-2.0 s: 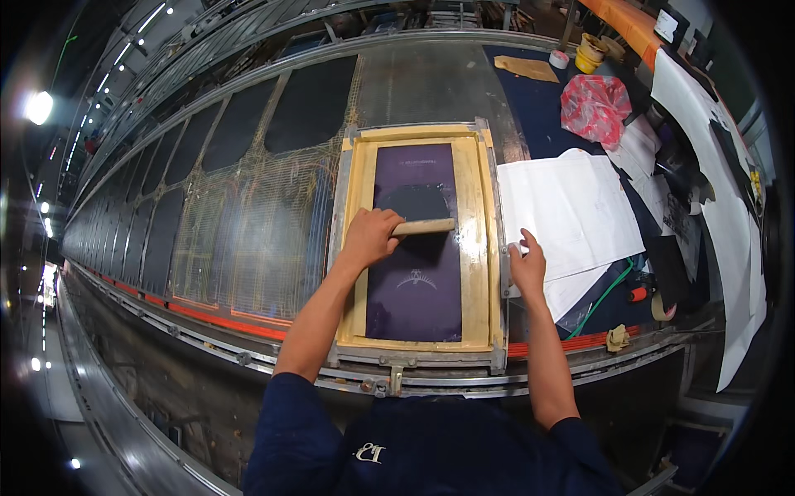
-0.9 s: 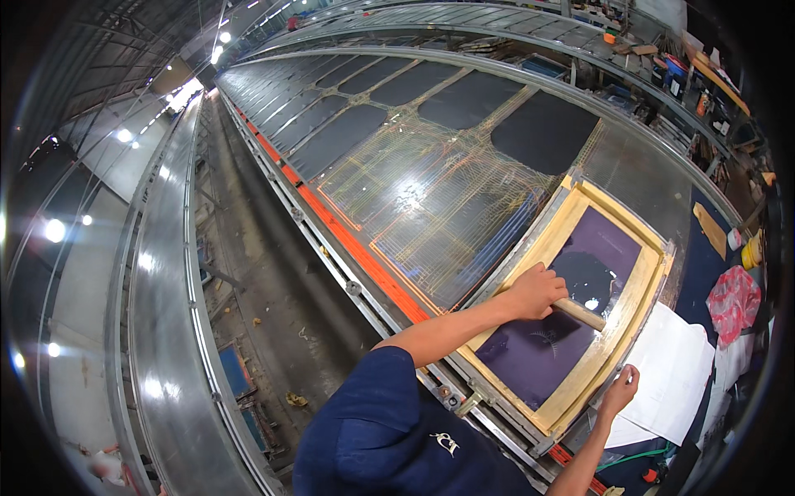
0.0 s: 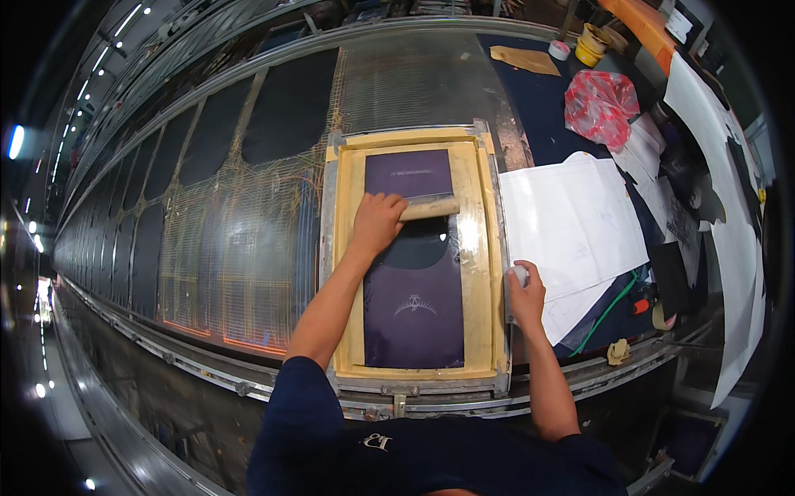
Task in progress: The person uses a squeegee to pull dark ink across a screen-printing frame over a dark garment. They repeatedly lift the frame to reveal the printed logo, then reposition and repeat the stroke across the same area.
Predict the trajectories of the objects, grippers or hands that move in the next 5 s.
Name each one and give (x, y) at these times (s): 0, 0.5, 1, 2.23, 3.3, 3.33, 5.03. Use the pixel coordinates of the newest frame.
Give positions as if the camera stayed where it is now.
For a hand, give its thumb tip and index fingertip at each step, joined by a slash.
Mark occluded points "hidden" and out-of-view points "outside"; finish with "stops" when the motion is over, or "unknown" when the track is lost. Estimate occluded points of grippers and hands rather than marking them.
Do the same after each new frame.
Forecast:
wooden-handled squeegee: (422, 210) (413, 159) (417, 192) (416, 218) (422, 201) (422, 216) (414, 145)
left hand: (400, 221)/(405, 206) (395, 167)/(396, 156) (396, 201)/(401, 190) (391, 237)/(384, 224) (404, 219)/(392, 207) (403, 232)/(392, 220) (400, 162)/(391, 146)
right hand: (510, 271)/(516, 265) (512, 274)/(517, 267) (512, 272)/(518, 265) (451, 214)/(455, 191) (443, 215)/(451, 203) (444, 227)/(452, 215) (438, 159)/(440, 145)

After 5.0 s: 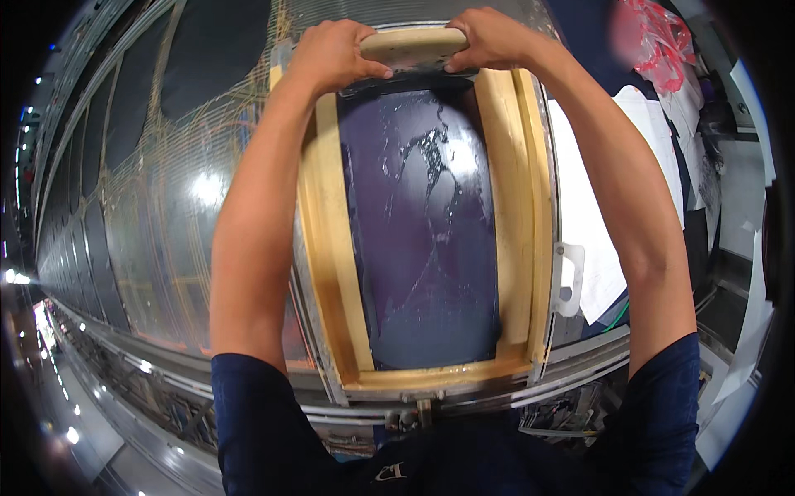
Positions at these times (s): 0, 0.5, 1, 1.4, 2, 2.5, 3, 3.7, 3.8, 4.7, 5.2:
wooden-handled squeegee: (414, 48) (448, 328) (447, 336) (454, 352) (163, 316) (131, 296) (123, 286) (134, 310) (130, 300) (99, 163) (104, 169)
yellow-taped screen-printing frame: (419, 205) (419, 205) (409, 188) (433, 172) (155, 205) (123, 225) (128, 220) (140, 226) (138, 228) stops
left hand: (394, 75)/(376, 51) (415, 334)/(416, 325) (415, 346)/(412, 334) (399, 356)/(403, 348) (159, 332)/(150, 324) (125, 306)/(119, 300) (121, 292)/(116, 288) (128, 311)/(125, 304) (124, 301)/(121, 294) (99, 174)/(98, 164) (103, 183)/(102, 171)
right hand: (454, 69)/(454, 48) (487, 321)/(489, 311) (560, 204)/(556, 206) (604, 211)/(599, 216) (145, 253)/(162, 232) (123, 255)/(132, 247) (131, 236)/(140, 232) (151, 233)/(158, 228) (150, 238)/(157, 234) (100, 172)/(102, 153) (111, 175)/(111, 165)

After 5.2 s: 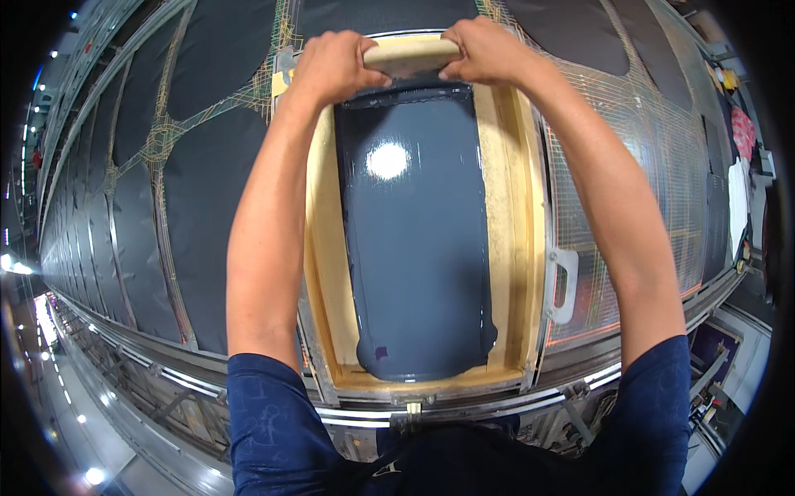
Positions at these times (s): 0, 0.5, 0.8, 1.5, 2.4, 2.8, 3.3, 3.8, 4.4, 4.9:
wooden-handled squeegee: (411, 56) (440, 302) (439, 348) (441, 355) (404, 38) (425, 149) (436, 350) (440, 360) (238, 342) (255, 370)
yellow-taped screen-printing frame: (416, 217) (416, 217) (416, 217) (417, 197) (417, 209) (417, 209) (417, 209) (426, 197) (238, 228) (237, 243)
left hand: (385, 82)/(377, 58) (410, 313)/(404, 307) (411, 355)/(407, 348) (401, 360)/(403, 352) (375, 65)/(363, 42) (392, 175)/(380, 155) (412, 355)/(408, 348) (390, 365)/(391, 357) (222, 350)/(216, 343) (230, 377)/(230, 365)
right hand: (446, 77)/(453, 59) (476, 303)/(483, 297) (465, 358)/(468, 336) (555, 227)/(563, 224) (446, 58)/(447, 43) (463, 166)/(466, 145) (490, 330)/(502, 299) (571, 214)/(569, 213) (321, 252)/(332, 244) (325, 254)/(339, 239)

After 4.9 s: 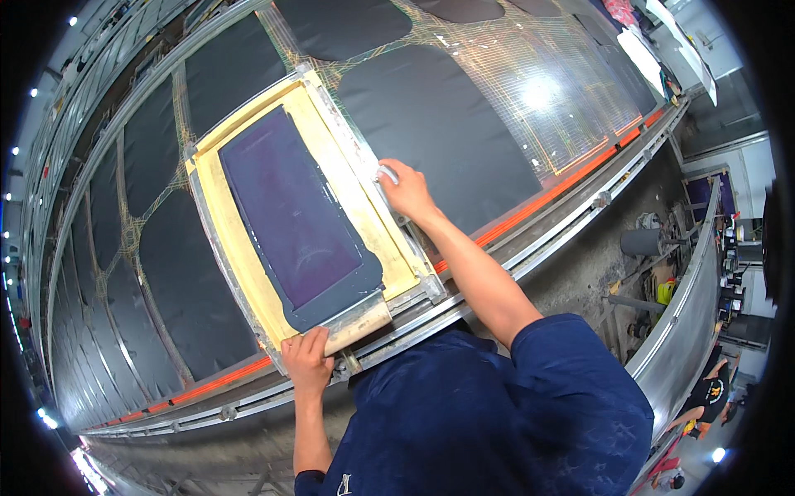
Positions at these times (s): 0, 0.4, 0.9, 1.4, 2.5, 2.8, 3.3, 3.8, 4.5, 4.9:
wooden-handled squeegee: (350, 326) (328, 280) (260, 135) (264, 154) (310, 339) stops
left hand: (325, 354)/(324, 331) (303, 306)/(301, 281) (246, 156)/(240, 148) (248, 173)/(246, 167) (298, 343)/(285, 334) (298, 343)/(287, 334) (308, 337)/(283, 334) (302, 337)/(282, 335) stops
right hand: (382, 174)/(385, 166) (509, 237)/(509, 231) (533, 239)/(540, 228) (536, 234)/(540, 223) (556, 229)/(552, 225) stops

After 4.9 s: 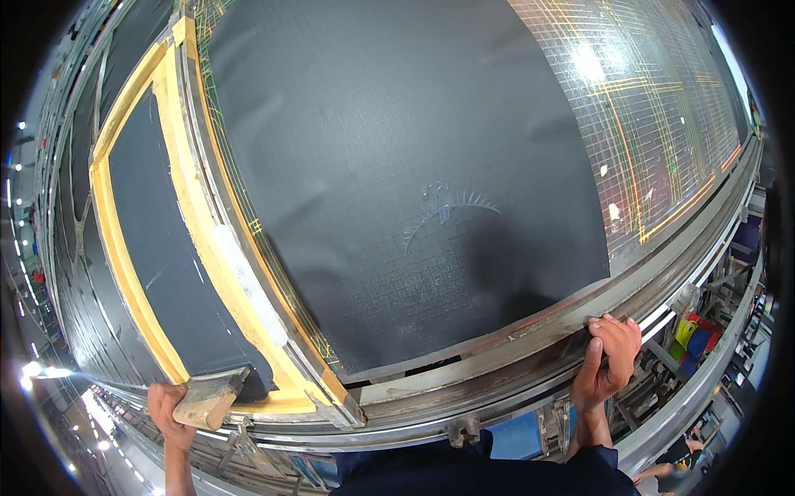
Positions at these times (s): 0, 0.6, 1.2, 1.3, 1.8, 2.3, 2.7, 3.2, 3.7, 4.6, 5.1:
wooden-handled squeegee: (207, 399) (219, 403) (234, 413) (233, 409) (239, 406) (224, 375) (127, 202) (128, 87) (142, 164) (201, 320) (131, 90)
left hand: (197, 402)/(181, 395) (206, 408)/(186, 397) (209, 416)/(200, 399) (201, 410)/(198, 395) (204, 417)/(199, 398) (212, 390)/(199, 368) (138, 237)/(129, 219) (121, 123)/(121, 101) (137, 200)/(128, 179) (188, 334)/(179, 324) (120, 124)/(120, 104)
right hand: (595, 339)/(592, 329) (593, 338)/(590, 332) (582, 343)/(584, 335) (582, 343)/(583, 335) (583, 347)/(583, 341) (380, 229)/(374, 186) (122, 222)/(131, 169) (145, 83)/(149, 63) (164, 164)/(162, 141) (232, 318)/(224, 302) (152, 78)/(154, 61)

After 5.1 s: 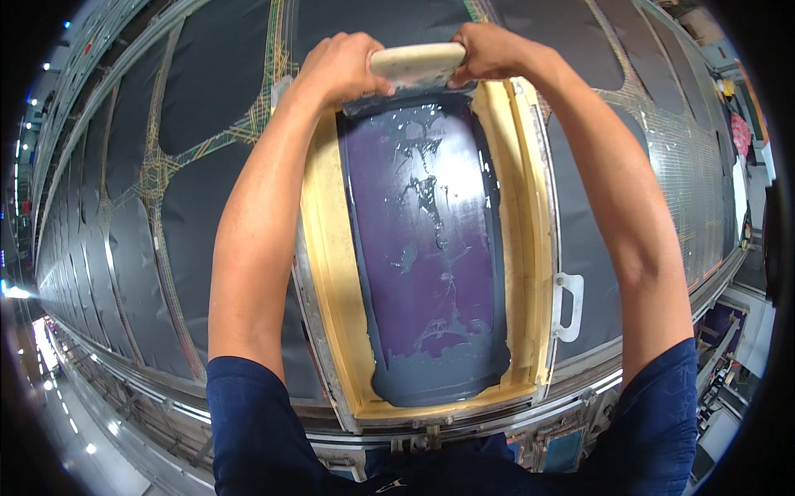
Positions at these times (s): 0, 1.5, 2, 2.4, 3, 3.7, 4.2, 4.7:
wooden-handled squeegee: (416, 66) (410, 384) (260, 384) (272, 389) (212, 168) (217, 188) (269, 379) (213, 170)
yellow-taped screen-printing frame: (425, 242) (377, 247) (237, 270) (249, 270) (254, 273) stops
left hand: (389, 90)/(381, 63) (364, 388)/(366, 380) (240, 392)/(236, 385) (243, 390)/(242, 381) (191, 188)/(186, 174) (205, 215)/(198, 194) (253, 379)/(245, 374) (197, 195)/(190, 177)
right hand: (459, 83)/(454, 63) (549, 243)/(548, 237) (341, 283)/(351, 272) (350, 286)/(362, 277) (222, 201)/(222, 147) (245, 200)/(246, 177) (294, 382)/(291, 375) (240, 181)/(244, 160)

